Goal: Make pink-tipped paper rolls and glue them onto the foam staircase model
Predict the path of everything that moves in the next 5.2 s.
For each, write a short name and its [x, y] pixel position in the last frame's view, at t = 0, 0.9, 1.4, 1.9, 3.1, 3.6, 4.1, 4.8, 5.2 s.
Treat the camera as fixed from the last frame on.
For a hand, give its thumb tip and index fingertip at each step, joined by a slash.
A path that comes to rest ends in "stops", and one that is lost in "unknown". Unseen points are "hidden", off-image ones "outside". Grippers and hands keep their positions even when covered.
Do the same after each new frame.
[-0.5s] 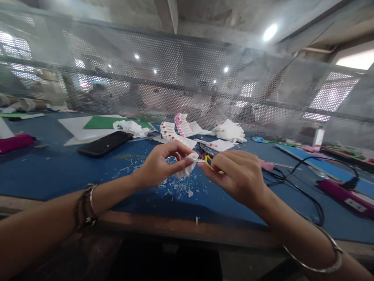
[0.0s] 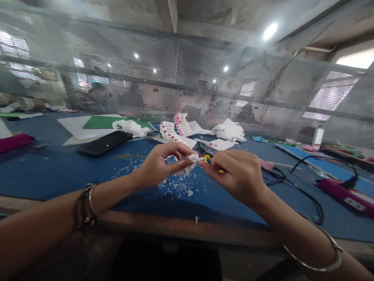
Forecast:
right hand: [203, 162]/[218, 175] [205, 160]/[220, 174] [204, 159]/[220, 174] [204, 160]/[221, 173] [205, 161]/[199, 159] [204, 163]/[200, 161] [203, 164]/[199, 163] [208, 162]/[203, 163] [206, 164]/[200, 163]

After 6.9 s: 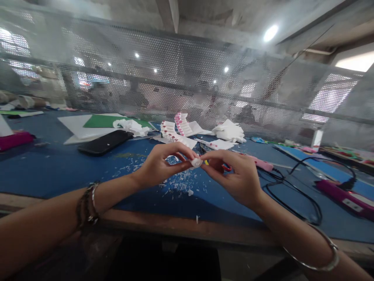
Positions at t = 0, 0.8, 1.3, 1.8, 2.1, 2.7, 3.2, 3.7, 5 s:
white paper strip roll: [196, 162] [196, 163] [196, 160] [196, 162] [195, 166] [190, 164] [189, 159] [192, 161] [190, 159]
left hand: [193, 164]/[194, 163] [192, 165]/[193, 163] [192, 162]/[192, 161] [193, 163]/[193, 162] [194, 166]/[192, 163] [190, 166]/[192, 161] [192, 169]/[194, 162] [196, 162]/[194, 171] [195, 167]/[191, 175]
right hand: [202, 166]/[199, 162] [202, 166]/[198, 161] [208, 161]/[210, 158] [212, 155]/[213, 159] [213, 152]/[214, 155] [211, 151]/[216, 164] [203, 163]/[206, 164] [212, 153]/[217, 163] [205, 161]/[204, 164]

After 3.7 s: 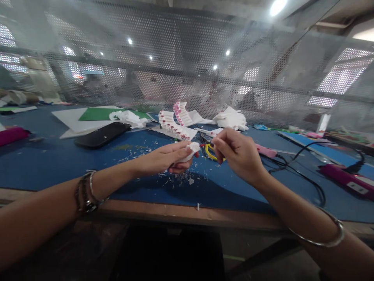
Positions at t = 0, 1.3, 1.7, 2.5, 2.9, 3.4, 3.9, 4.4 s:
white paper strip roll: [192, 150] [190, 148] [193, 159] [193, 162] [193, 161] [191, 157] [187, 147] [185, 144]
left hand: [196, 150]/[194, 160] [195, 156]/[191, 164] [193, 166]/[184, 171] [193, 166]/[185, 173] [194, 165]/[184, 177] [193, 163]/[184, 175] [193, 153]/[192, 164] [191, 148]/[190, 160]
right hand: [213, 140]/[218, 151] [206, 149]/[204, 153] [195, 170]/[190, 152] [194, 167]/[192, 161] [195, 167]/[191, 159] [200, 164]/[189, 150] [207, 144]/[205, 154] [222, 132]/[226, 136]

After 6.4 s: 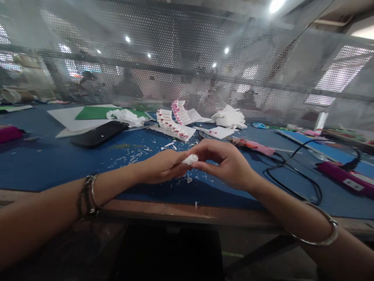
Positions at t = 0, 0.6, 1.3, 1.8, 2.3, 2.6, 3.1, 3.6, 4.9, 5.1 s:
white paper strip roll: [191, 159] [190, 160] [191, 157] [190, 165] [193, 158] [193, 155] [193, 151] [191, 152] [188, 146] [186, 142]
left hand: [193, 165]/[181, 175] [193, 164]/[182, 179] [193, 163]/[183, 174] [193, 167]/[187, 174] [198, 159]/[191, 167] [196, 152]/[187, 164] [195, 147]/[184, 163] [196, 154]/[178, 170] [191, 140]/[176, 160] [187, 136]/[177, 157]
right hand: [192, 167]/[187, 159] [195, 165]/[186, 157] [192, 165]/[183, 156] [196, 169]/[184, 164] [193, 165]/[189, 154] [193, 161]/[187, 153] [191, 164]/[186, 149] [195, 157]/[186, 152] [199, 149]/[201, 162] [199, 147]/[201, 161]

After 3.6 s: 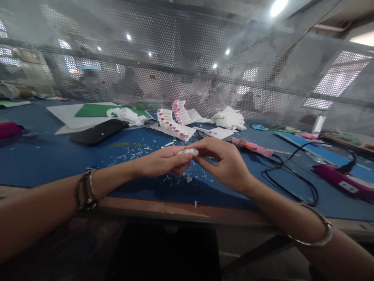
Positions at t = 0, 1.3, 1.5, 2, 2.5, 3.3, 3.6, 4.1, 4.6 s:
white paper strip roll: [192, 152] [189, 146] [186, 142] [193, 151] [192, 160] [186, 160] [172, 131] [169, 133] [170, 130]
left hand: [196, 154]/[178, 169] [192, 140]/[176, 160] [187, 135]/[177, 157] [194, 153]/[194, 162] [192, 161]/[188, 169] [188, 162]/[179, 166] [176, 125]/[172, 142] [175, 140]/[175, 141] [174, 133]/[172, 140]
right hand: [195, 157]/[187, 151] [199, 149]/[200, 162] [199, 147]/[201, 161] [204, 153]/[209, 159] [193, 167]/[184, 159] [210, 145]/[204, 152] [219, 127]/[216, 134] unknown

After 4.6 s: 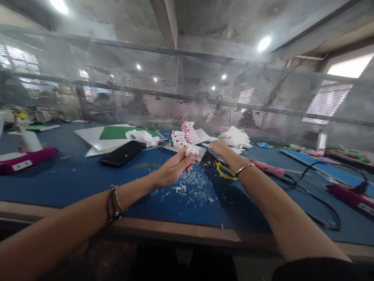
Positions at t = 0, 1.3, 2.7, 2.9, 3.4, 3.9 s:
white paper strip roll: [190, 153] [193, 162] [193, 165] stops
left hand: [194, 156]/[192, 161] [199, 164]/[195, 169] [201, 165]/[194, 172] stops
right hand: [205, 148]/[206, 143] [228, 176]/[215, 171] [226, 172]/[214, 171] [226, 172]/[212, 170] [225, 172]/[214, 170] [230, 172]/[217, 171]

